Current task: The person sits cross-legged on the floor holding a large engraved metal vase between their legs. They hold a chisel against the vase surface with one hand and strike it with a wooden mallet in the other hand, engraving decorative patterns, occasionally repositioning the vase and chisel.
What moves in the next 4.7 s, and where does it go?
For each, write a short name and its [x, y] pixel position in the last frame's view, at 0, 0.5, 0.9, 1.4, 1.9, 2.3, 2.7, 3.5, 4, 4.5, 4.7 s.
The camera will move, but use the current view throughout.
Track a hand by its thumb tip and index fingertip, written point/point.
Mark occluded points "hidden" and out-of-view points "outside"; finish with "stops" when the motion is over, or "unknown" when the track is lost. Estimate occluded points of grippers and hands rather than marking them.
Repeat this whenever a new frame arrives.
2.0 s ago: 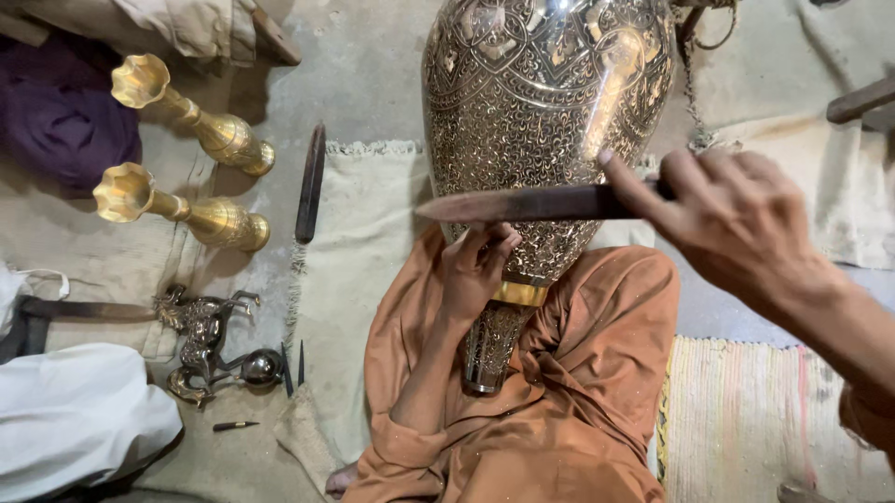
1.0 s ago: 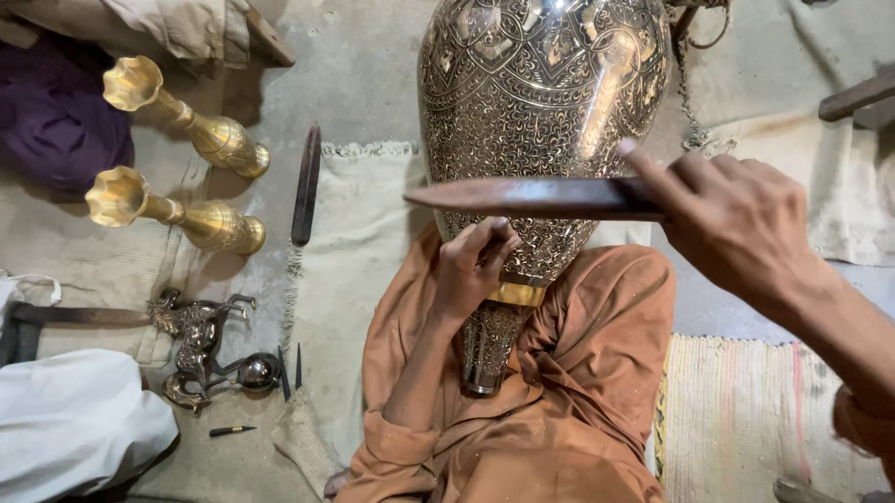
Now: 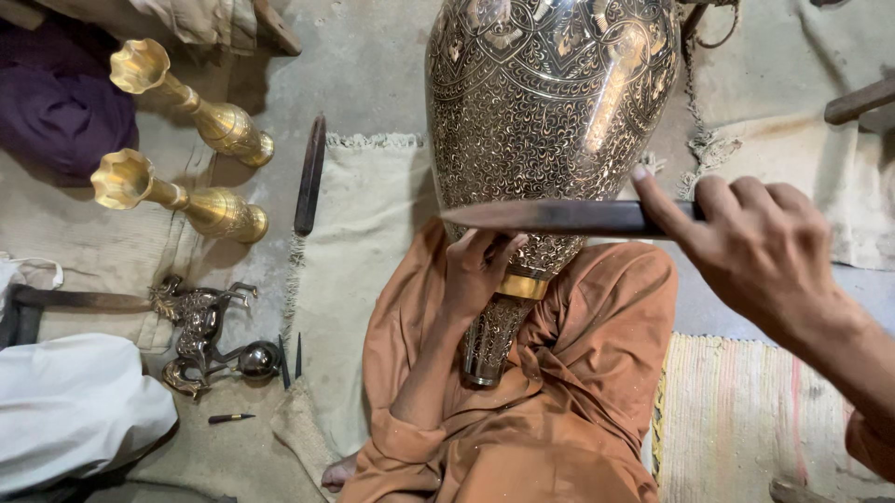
flat pointed wooden mallet: [594, 218] [637, 200] [589, 211] [662, 97] [579, 203] [591, 135] [560, 178] [564, 203] [564, 207] [570, 217] [570, 200]
right hand: [683, 209]/[650, 173] [728, 210]/[702, 173] [688, 204]/[659, 165] [672, 197]/[653, 166] [673, 198]/[652, 153] [673, 202]/[657, 146] [658, 196]/[656, 148] [660, 191]/[635, 148] [650, 206]/[623, 153] [657, 209]/[631, 170] [651, 207]/[640, 170]

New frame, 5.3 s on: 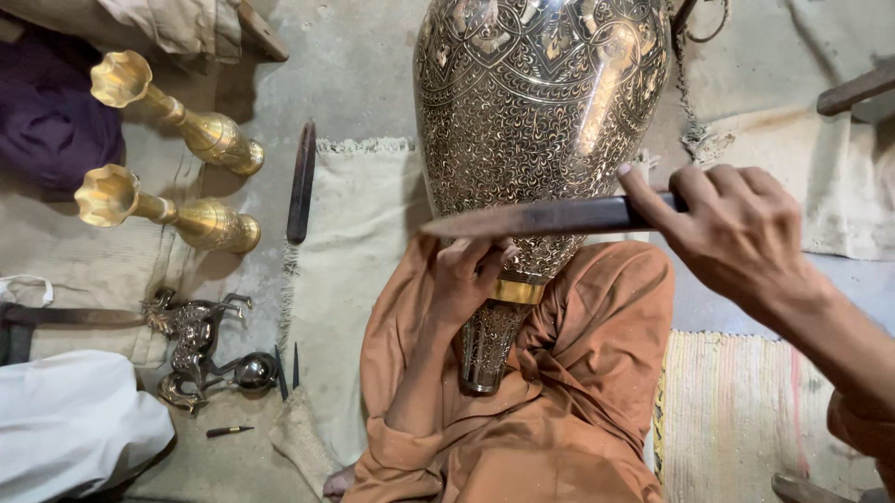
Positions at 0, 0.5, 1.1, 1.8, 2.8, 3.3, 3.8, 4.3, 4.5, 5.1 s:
large engraved metal vase: [534, 119] [534, 119] [534, 119] [534, 119] [534, 119] [534, 119] [534, 119] [526, 128] [522, 132] [529, 132]
flat pointed wooden mallet: [569, 217] [594, 146] [575, 198] [547, 184] [526, 191] [529, 233] [592, 214] [716, 357] [695, 378] [711, 387]
small metal chisel: [488, 256] [493, 247] [487, 254] [483, 259] [478, 262] [474, 268] [451, 274] hidden hidden hidden
left hand: [512, 248]/[507, 236] [511, 251]/[504, 228] [508, 250]/[499, 235] [506, 251]/[498, 244] [500, 254]/[492, 247] [500, 255]/[495, 244] [474, 257]/[467, 252] [455, 352]/[437, 341] [457, 356]/[426, 347] [486, 362]/[445, 329]
right hand: [666, 194]/[642, 168] [658, 190]/[681, 139] [675, 190]/[649, 147] [639, 205]/[634, 144] [638, 193]/[621, 137] [637, 209]/[589, 179] [682, 222]/[669, 185] [683, 348]/[705, 375] [666, 376]/[708, 387] [484, 307]/[478, 289]

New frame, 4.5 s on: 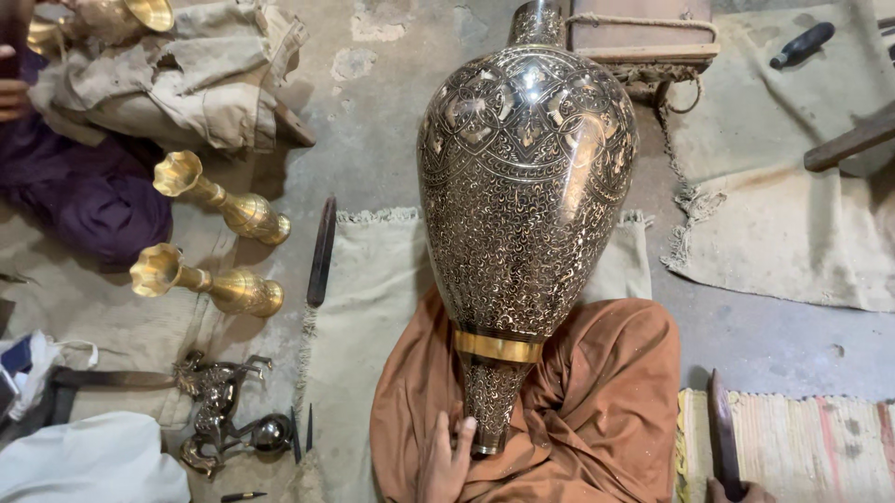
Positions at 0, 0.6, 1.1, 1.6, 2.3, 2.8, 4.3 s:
large engraved metal vase: [522, 198] [523, 200] [524, 188] [530, 163] [527, 164] [531, 166] [525, 199]
small metal chisel: hidden hidden hidden [337, 467] [374, 485] hidden [446, 332]
left hand: [471, 417]/[440, 408] [499, 422]/[458, 388] [492, 399]/[453, 381] [361, 447]/[350, 442] outside/[367, 498] [310, 407]/[330, 398] [462, 344]/[455, 315]
right hand: [693, 439]/[742, 451] [492, 365]/[487, 347] [479, 340]/[471, 349] [497, 302]/[477, 316] [500, 300]/[496, 323] [519, 315]/[512, 341] [502, 382]/[497, 384]

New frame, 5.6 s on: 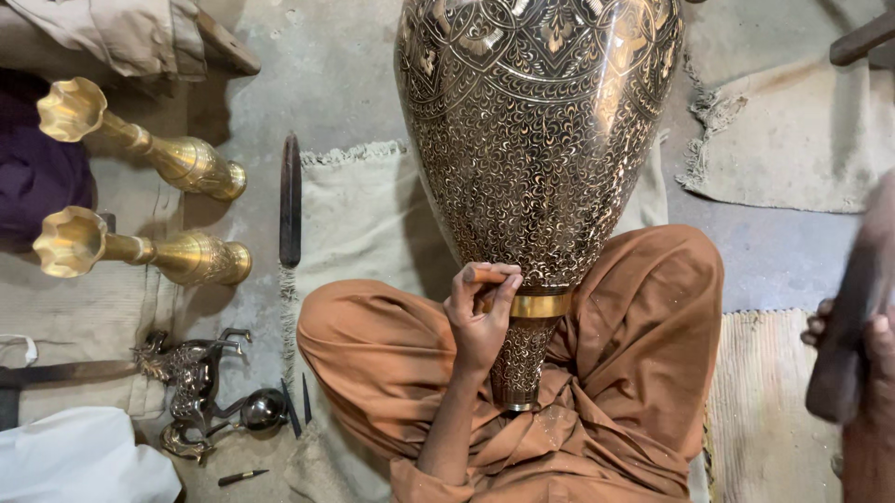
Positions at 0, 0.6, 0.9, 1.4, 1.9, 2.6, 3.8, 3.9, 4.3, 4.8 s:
flat pointed wooden mallet: [860, 300] [621, 278] [612, 283] [560, 292] [550, 292] [507, 299] [527, 278] [528, 274] [576, 272] [541, 275]
small metal chisel: [491, 285] [487, 298] [489, 308] hidden hidden hidden hidden [491, 312] stops
left hand: [514, 279]/[495, 270] [512, 282]/[496, 276] [515, 292]/[499, 294] [514, 296]/[513, 281] [521, 295]/[514, 276] [506, 293]/[512, 279] [511, 300]/[511, 286] [512, 296]/[506, 281] [513, 295]/[513, 286] [516, 293]/[510, 277]
right hand: [803, 303]/[806, 292] [756, 313]/[689, 247] [746, 289]/[677, 249] [721, 289]/[644, 262] [701, 280]/[615, 257] [674, 276]/[609, 222] [691, 269]/[682, 182] [682, 258]/[634, 213] [671, 255]/[589, 242] [672, 257]/[609, 228]

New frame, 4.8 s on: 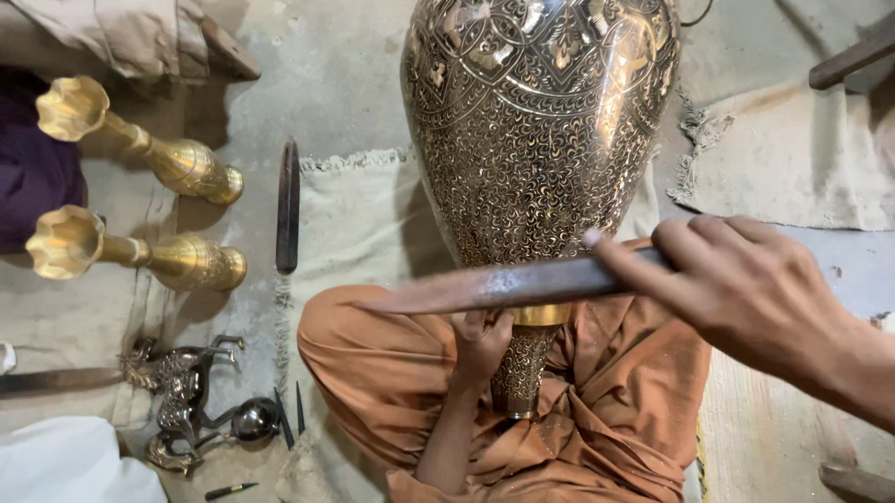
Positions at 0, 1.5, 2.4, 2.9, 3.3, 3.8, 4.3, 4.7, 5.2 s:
flat pointed wooden mallet: [545, 282] [524, 281] [561, 272] [553, 273] [559, 277] [606, 256] [537, 247] [568, 251] [561, 254]
small metal chisel: [488, 319] hidden [486, 310] [487, 307] [488, 310] [485, 297] stops
right hand: [667, 267]/[608, 237] [645, 280]/[617, 222] [649, 256]/[595, 225] [662, 259]/[615, 228] [672, 264]/[616, 234] [723, 243]/[654, 221] [658, 227]/[590, 195] [655, 224]/[575, 205] [660, 227]/[578, 209]

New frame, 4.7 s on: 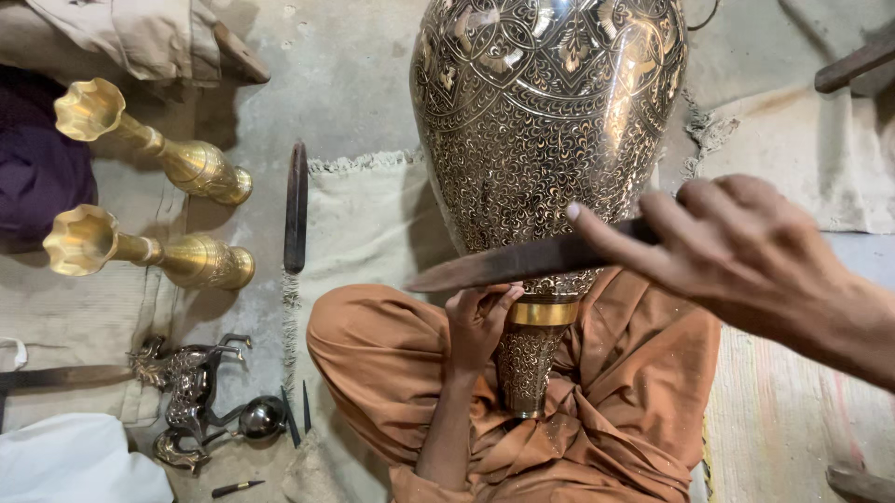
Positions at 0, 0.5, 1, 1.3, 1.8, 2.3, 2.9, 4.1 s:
flat pointed wooden mallet: [573, 251] [567, 255] [513, 252] [514, 260] [556, 258] [491, 256] [601, 267] [619, 251]
small metal chisel: [489, 300] [488, 302] [486, 301] [486, 303] [487, 302] [484, 301] [459, 286] [519, 260]
left hand: [518, 289]/[508, 281] [515, 290]/[505, 281] [512, 293]/[503, 285] [513, 296]/[506, 286] [513, 294]/[507, 285] [510, 292]/[505, 276] [481, 276]/[471, 270] [538, 259]/[545, 240]
right hand: [661, 225]/[581, 206] [666, 228]/[584, 210] [633, 247]/[587, 195] [636, 251]/[582, 203] [641, 233]/[569, 213] [641, 253]/[593, 202] [706, 291]/[695, 249] [689, 271]/[708, 226]

